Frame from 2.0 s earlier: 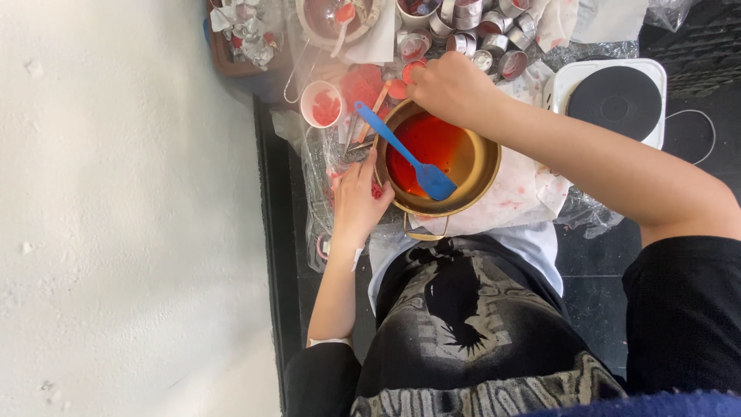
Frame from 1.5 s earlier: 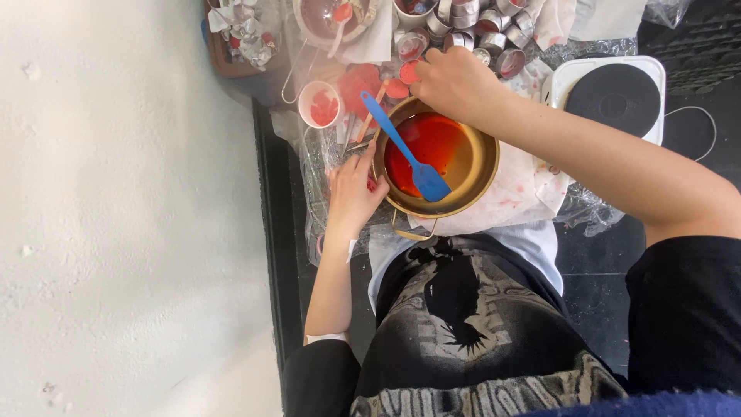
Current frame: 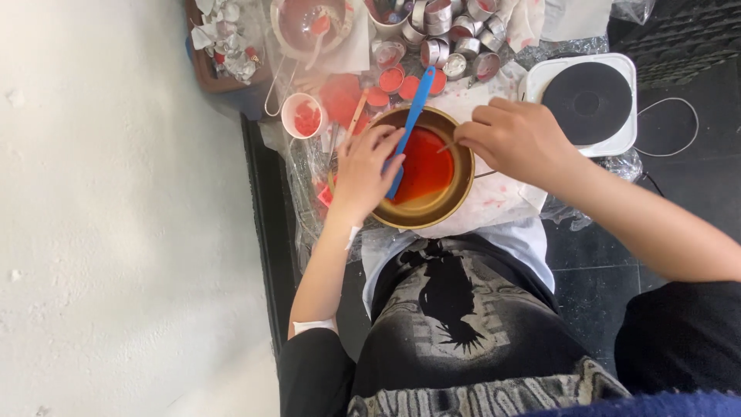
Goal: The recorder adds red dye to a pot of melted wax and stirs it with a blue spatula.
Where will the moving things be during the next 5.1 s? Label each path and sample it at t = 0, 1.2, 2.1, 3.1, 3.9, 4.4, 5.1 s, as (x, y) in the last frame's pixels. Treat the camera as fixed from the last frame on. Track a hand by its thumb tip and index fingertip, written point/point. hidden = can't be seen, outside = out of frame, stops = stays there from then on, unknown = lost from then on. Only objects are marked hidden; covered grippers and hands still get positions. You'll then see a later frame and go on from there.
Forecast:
blue silicone spatula: (409, 130) (400, 142) (379, 165) (393, 151) (393, 151) (391, 153) (492, 188)
gold metal pot with wire handles: (415, 167) (408, 165) (406, 166) (424, 157) stops
thin dye stick: (447, 146) (415, 143) (428, 184) (423, 170) (413, 164) hidden hidden
left hand: (399, 156)/(398, 126) (409, 152)/(397, 124) (344, 153)/(316, 133) (413, 174)/(408, 159) (429, 176)/(432, 168) (309, 157)/(307, 149) (371, 190)/(348, 165)
right hand: (460, 146)/(463, 139) (417, 151)/(422, 145) (437, 185)/(447, 179) (447, 176)/(442, 166) (442, 190)/(442, 179) (348, 135)/(357, 114) (513, 182)/(514, 182)

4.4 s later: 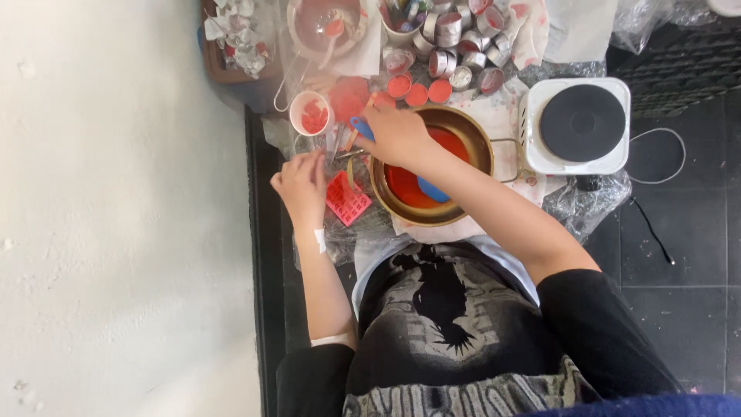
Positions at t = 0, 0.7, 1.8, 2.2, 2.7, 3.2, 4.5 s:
blue silicone spatula: (402, 161) (499, 199) (481, 190) (479, 201) (500, 182) (500, 199) (501, 170)
gold metal pot with wire handles: (432, 166) (434, 164) (446, 164) stops
left hand: (321, 160)/(320, 151) (381, 195)/(360, 169) (389, 195)/(359, 170) (394, 196)/(364, 171) (394, 197)/(359, 172) (394, 197)/(354, 173) (396, 197)/(364, 172)
right hand: (362, 141)/(372, 121) (520, 194)/(520, 194) (497, 200)/(500, 201) (502, 201)/(498, 207) (517, 186)/(507, 194) (524, 192)/(513, 201) (529, 153)/(511, 174)

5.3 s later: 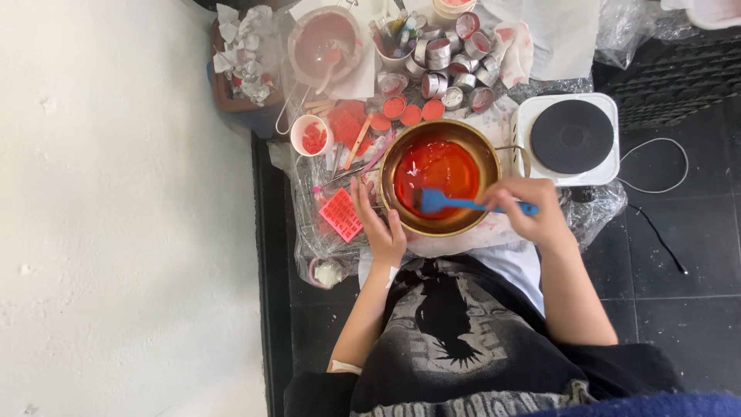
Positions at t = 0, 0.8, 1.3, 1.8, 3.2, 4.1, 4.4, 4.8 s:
blue silicone spatula: (472, 204) (497, 177) (479, 198) (498, 178) (480, 198) (489, 187) (484, 185) (481, 201)
left hand: (391, 207)/(360, 184) (393, 207)/(364, 183) (395, 207)/(373, 183) (396, 207)/(385, 187) stops
right hand: (502, 186)/(495, 201) (518, 170)/(506, 184) (508, 184)/(502, 196) (515, 173)/(504, 185) (505, 187)/(495, 197) (511, 186)/(503, 197) (506, 178)/(497, 195) (506, 181)/(499, 198)

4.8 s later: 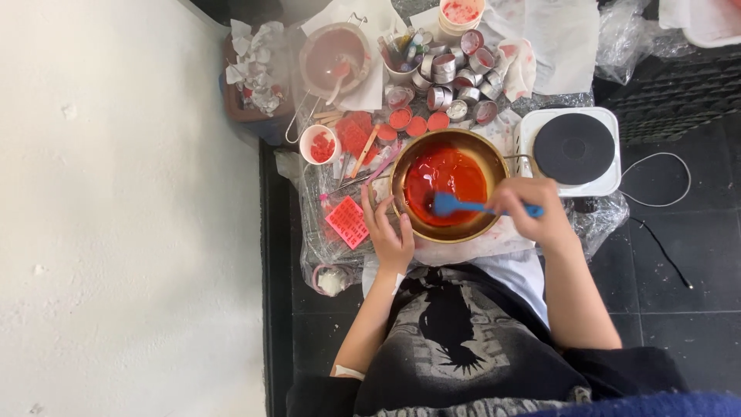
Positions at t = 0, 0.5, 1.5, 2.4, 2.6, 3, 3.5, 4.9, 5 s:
blue silicone spatula: (483, 207) (495, 188) (515, 193) (476, 207) (514, 210) (513, 197) (482, 209) (524, 187) (526, 188)
right hand: (508, 187)/(501, 204) (520, 181)/(505, 198) (552, 233)/(544, 223) (501, 206)/(498, 209) (537, 199)/(523, 213) (531, 190)/(516, 203) (508, 196)/(499, 208) (548, 193)/(539, 195) (552, 197)/(545, 201)

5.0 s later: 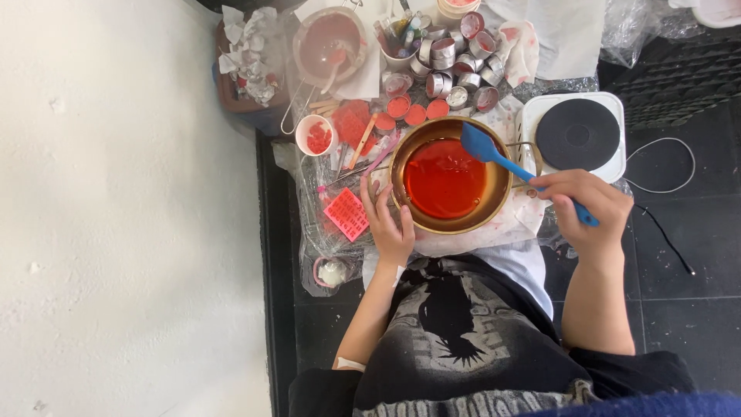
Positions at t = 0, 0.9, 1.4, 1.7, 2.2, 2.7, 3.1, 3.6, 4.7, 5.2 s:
blue silicone spatula: (524, 175) (469, 187) (485, 198) (489, 206) (488, 173) (488, 171) (473, 185) (498, 197) (506, 177) (515, 185)
right hand: (551, 184)/(545, 188) (486, 195)/(483, 188) (528, 179)/(501, 180) (531, 180)/(504, 184) (503, 173)/(509, 158) (507, 169)/(499, 169) (491, 175)/(485, 177) (521, 174)/(506, 181) (539, 162)/(526, 156) (550, 200)/(545, 188)

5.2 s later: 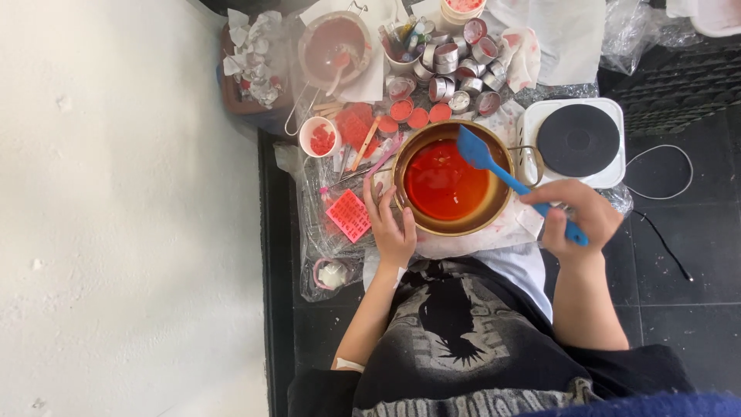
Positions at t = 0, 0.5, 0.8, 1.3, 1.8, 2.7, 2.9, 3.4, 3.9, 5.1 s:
blue silicone spatula: (518, 186) (479, 206) (489, 182) (499, 178) (490, 205) (502, 198) (491, 186) (510, 182) (535, 188) (493, 192)
right hand: (552, 201)/(547, 189) (498, 186)/(492, 174) (510, 170)/(504, 162) (518, 157)/(506, 162) (514, 177)/(503, 177) (530, 172)/(514, 174) (517, 174)/(509, 169) (534, 186)/(531, 179) (572, 234)/(573, 211) (512, 195)/(522, 176)

